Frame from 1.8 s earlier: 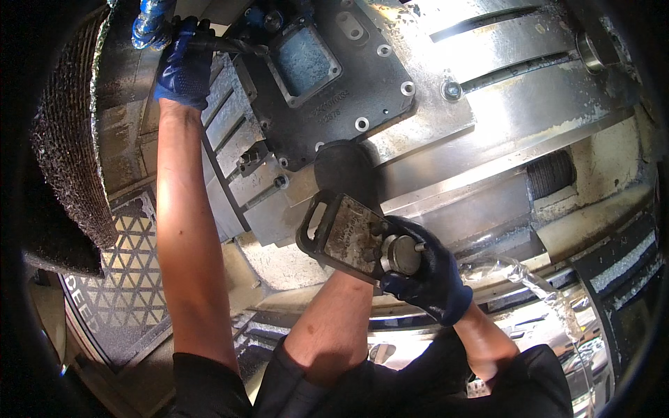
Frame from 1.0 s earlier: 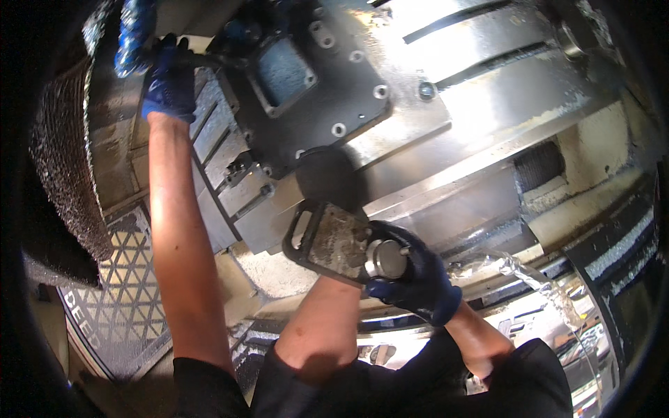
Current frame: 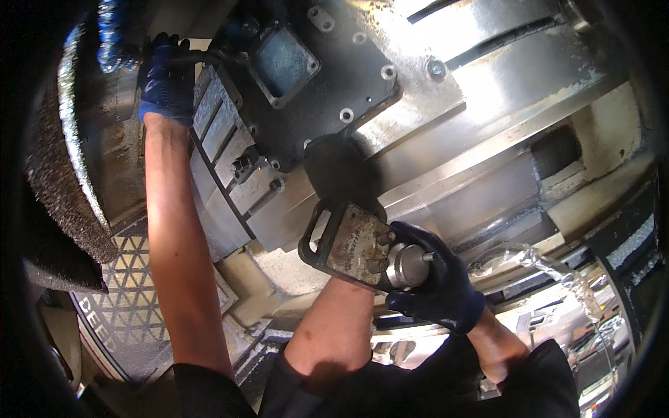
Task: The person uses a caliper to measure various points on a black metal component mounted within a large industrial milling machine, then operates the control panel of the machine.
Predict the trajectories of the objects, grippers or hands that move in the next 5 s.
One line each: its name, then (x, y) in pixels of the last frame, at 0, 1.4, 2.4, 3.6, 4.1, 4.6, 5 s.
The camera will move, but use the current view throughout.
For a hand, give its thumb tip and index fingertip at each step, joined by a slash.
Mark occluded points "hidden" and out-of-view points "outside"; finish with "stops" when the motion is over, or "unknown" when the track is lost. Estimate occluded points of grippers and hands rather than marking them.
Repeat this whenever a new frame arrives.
handwheel pendant controller with silver dial: (363, 249) (514, 374) hidden hidden hidden (604, 376) (607, 369)
left hand: (165, 47)/(163, 34) (443, 411)/(478, 260) unknown
right hand: (388, 303)/(402, 225) outside/(521, 366) unknown

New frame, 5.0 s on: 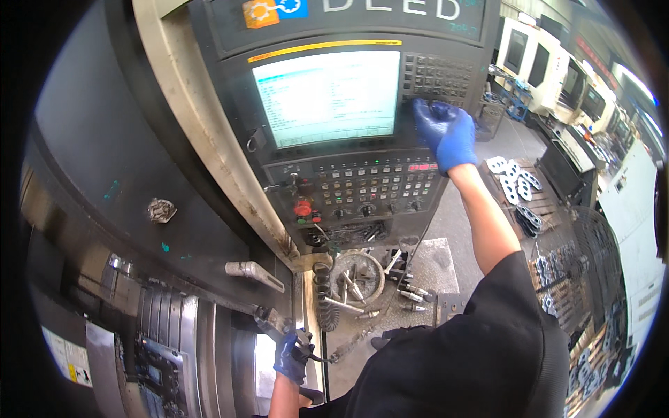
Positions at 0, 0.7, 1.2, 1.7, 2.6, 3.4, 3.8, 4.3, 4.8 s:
handwheel pendant controller with silver dial: (280, 327) (292, 333) (299, 329) stops
left hand: (294, 334)/(297, 330) (298, 331)/(300, 328) (305, 329)/(308, 328) (298, 328)/(307, 328) (314, 330)/(308, 322) (311, 331)/(308, 324) (300, 328)/(308, 326) (310, 330)/(305, 325) (313, 333)/(308, 325)
right hand: (417, 101)/(426, 116) (406, 176)/(417, 189) (414, 172)/(415, 178) (417, 166)/(419, 173) (427, 161)/(425, 161) (428, 161)/(424, 160) (435, 154)/(432, 162) (442, 109)/(442, 134) (429, 119)/(431, 138)

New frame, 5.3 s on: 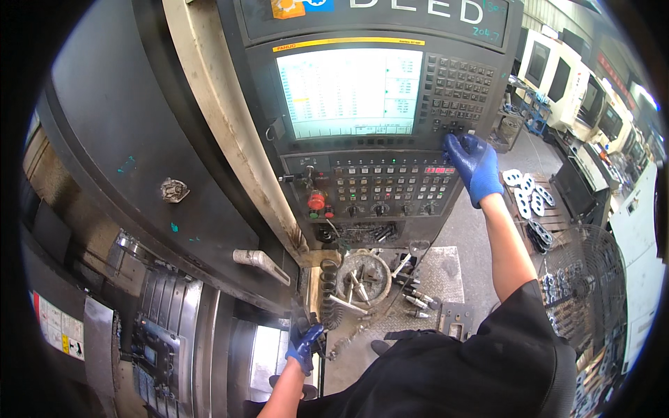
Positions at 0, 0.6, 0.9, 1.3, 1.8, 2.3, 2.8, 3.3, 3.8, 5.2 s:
left hand: (296, 321)/(314, 324) (308, 325)/(312, 320) (316, 328)/(310, 318) (317, 328)/(311, 318) (313, 324)/(315, 321) (315, 329)/(311, 319) (314, 328)/(313, 320) (305, 321)/(318, 325) (294, 321)/(313, 325) (318, 327)/(310, 317)
right hand: (449, 138)/(453, 148) (450, 141)/(452, 147) (458, 132)/(457, 145) (457, 138)/(457, 148) (453, 138)/(455, 148) (451, 140)/(453, 146) (455, 124)/(455, 144) (455, 123)/(455, 144) (456, 123)/(456, 143) (493, 81)/(488, 102)

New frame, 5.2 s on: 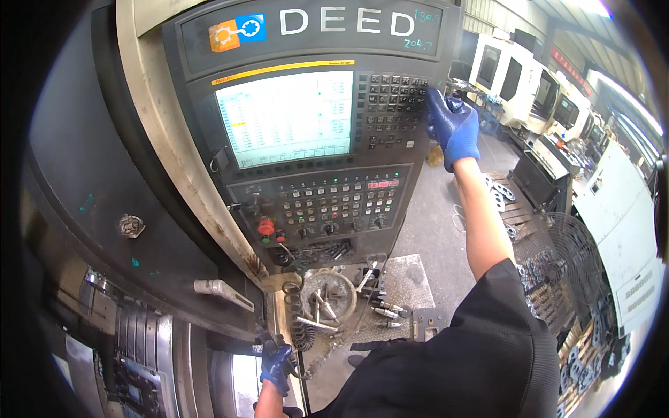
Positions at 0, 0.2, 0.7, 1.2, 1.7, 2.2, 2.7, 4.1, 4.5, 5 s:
left hand: (288, 349)/(279, 340) (289, 349)/(281, 342) (267, 346)/(285, 347) (293, 350)/(284, 343) (296, 348)/(286, 340) (294, 347)/(285, 345) (296, 348)/(285, 338) (283, 346)/(286, 342) (293, 348)/(284, 339) (294, 348)/(285, 339)
right hand: (430, 89)/(426, 111) (427, 94)/(424, 117) (392, 127)/(396, 149) (295, 187)/(287, 216) (280, 166)/(267, 193) (286, 166)/(272, 188) (293, 163)/(278, 187) (315, 186)/(305, 213) (402, 116)/(399, 137) (404, 102)/(402, 121)

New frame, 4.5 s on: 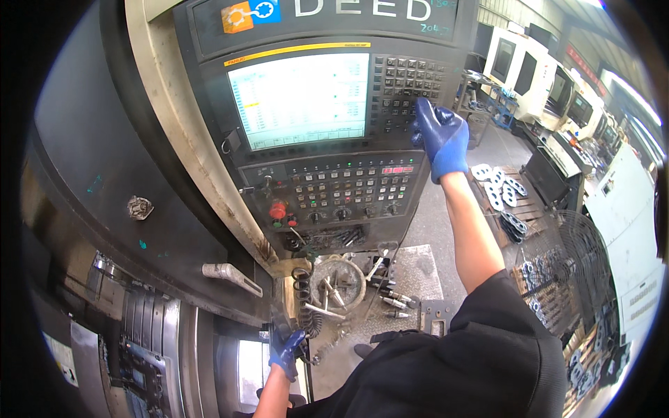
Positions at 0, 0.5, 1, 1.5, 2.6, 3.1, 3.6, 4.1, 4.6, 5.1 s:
left hand: (300, 334)/(291, 324) (301, 334)/(293, 325) (290, 331)/(290, 327) (284, 332)/(291, 329) (300, 336)/(290, 327) stops
right hand: (420, 101)/(416, 123) (421, 88)/(419, 107) (442, 80)/(439, 98) (437, 89)/(433, 107) (294, 150)/(282, 174) (307, 155)/(295, 180) (303, 147)/(293, 169) (302, 149)/(293, 172) (310, 234)/(310, 239) (315, 216)/(320, 224)

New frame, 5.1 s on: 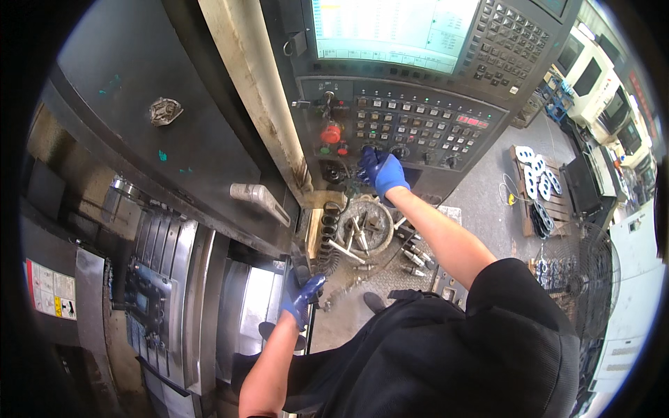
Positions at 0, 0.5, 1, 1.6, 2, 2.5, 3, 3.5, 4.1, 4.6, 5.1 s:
handwheel pendant controller with silver dial: (302, 277) (302, 276) (305, 267) (317, 248) (314, 246) (313, 246) (316, 244) (317, 246) (317, 247) (302, 268) (323, 261)
left hand: (322, 278)/(312, 267) (324, 277)/(310, 264) (324, 274)/(310, 263) (334, 267)/(307, 254) stops
right hand: (364, 149)/(366, 159) (370, 135)/(358, 157) (375, 117)/(359, 137) (389, 112)/(378, 122) (390, 107)/(380, 123) (388, 109)/(378, 126) (390, 110)/(380, 127) (388, 110)/(381, 122) (390, 110)/(380, 117) (358, 234)/(351, 229) (349, 289)/(346, 288)

